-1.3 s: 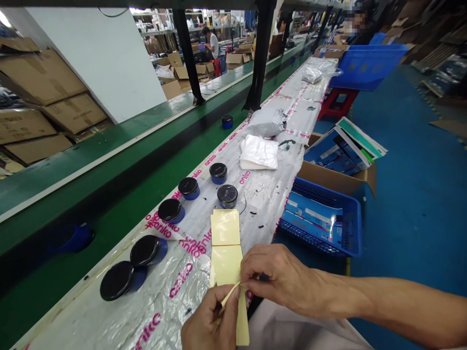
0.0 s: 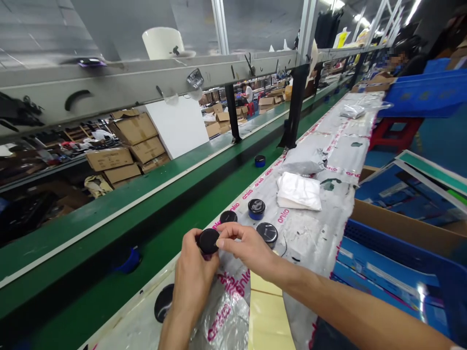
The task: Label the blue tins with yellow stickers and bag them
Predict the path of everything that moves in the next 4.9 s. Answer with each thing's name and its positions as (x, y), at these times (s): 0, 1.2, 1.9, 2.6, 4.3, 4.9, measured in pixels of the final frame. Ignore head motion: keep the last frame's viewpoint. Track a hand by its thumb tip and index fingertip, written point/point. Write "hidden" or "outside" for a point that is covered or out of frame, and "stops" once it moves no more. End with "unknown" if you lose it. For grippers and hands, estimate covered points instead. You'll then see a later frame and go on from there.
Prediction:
blue tin with black lid: (209, 242) (202, 247) (203, 247) (208, 246) (210, 253) (210, 253)
yellow sticker sheet: (269, 323) (269, 323) (269, 323) (269, 323) outside outside
left hand: (212, 247)/(203, 233) (209, 249)/(196, 235) (212, 250)/(196, 236) (215, 250)/(201, 237) outside/(245, 344) outside/(249, 344)
right hand: (218, 243)/(223, 248) (208, 246)/(214, 249) (210, 240)/(212, 237) (230, 231)/(225, 233) outside outside

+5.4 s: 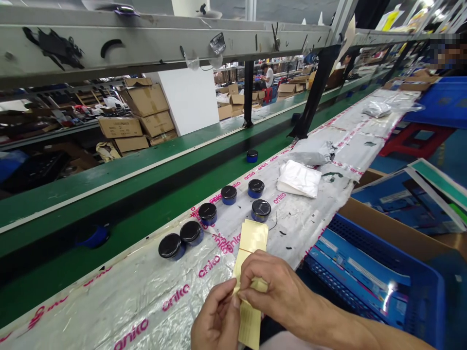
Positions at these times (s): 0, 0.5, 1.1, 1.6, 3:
right hand: (242, 292)/(246, 296) (245, 293)/(247, 297) (249, 298)/(249, 296) (254, 297)/(251, 299) (253, 302)/(249, 304)

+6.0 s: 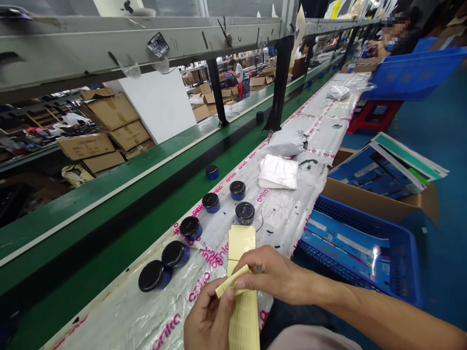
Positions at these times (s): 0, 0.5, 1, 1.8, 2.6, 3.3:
yellow sticker sheet: (234, 281) (233, 285) (235, 287) (233, 288) (233, 289) (231, 292)
left hand: (234, 287)/(230, 283) (231, 285)/(232, 294) (234, 288)/(236, 288) (234, 288)/(236, 292) stops
right hand: (235, 286)/(235, 283) (236, 281)/(243, 291) (239, 288)/(234, 288) (237, 285)/(233, 288) (237, 279)/(232, 283) (231, 299)/(214, 290)

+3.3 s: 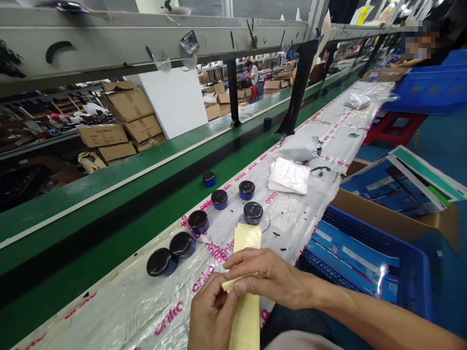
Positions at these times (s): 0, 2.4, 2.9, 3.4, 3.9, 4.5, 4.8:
yellow sticker sheet: (237, 284) (241, 302) stops
left hand: (243, 282)/(242, 287) (221, 312)/(222, 275) (220, 315)/(226, 281) (192, 285)/(173, 262) (207, 284)/(169, 256) (211, 284)/(173, 248) (207, 282)/(171, 251)
right hand: (237, 291)/(221, 280) (214, 279)/(186, 310) (212, 272)/(185, 311) (227, 223)/(187, 237) (207, 244)/(166, 254) (197, 252)/(162, 255) (197, 253)/(163, 252)

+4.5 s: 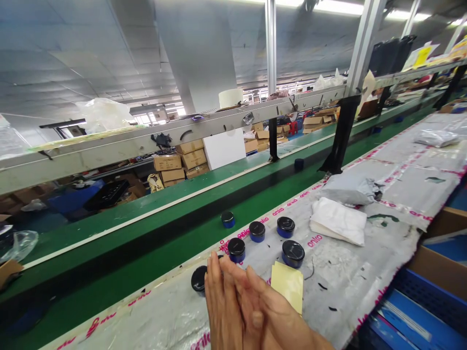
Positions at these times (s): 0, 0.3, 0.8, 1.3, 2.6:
left hand: (254, 305)/(224, 261) (251, 302)/(224, 263) (247, 306)/(220, 264) (252, 314)/(220, 267) (230, 302)/(213, 263)
right hand: (249, 267)/(221, 262) (247, 268)/(220, 261) (252, 274)/(222, 262) (253, 277)/(228, 261) (226, 272)/(224, 280)

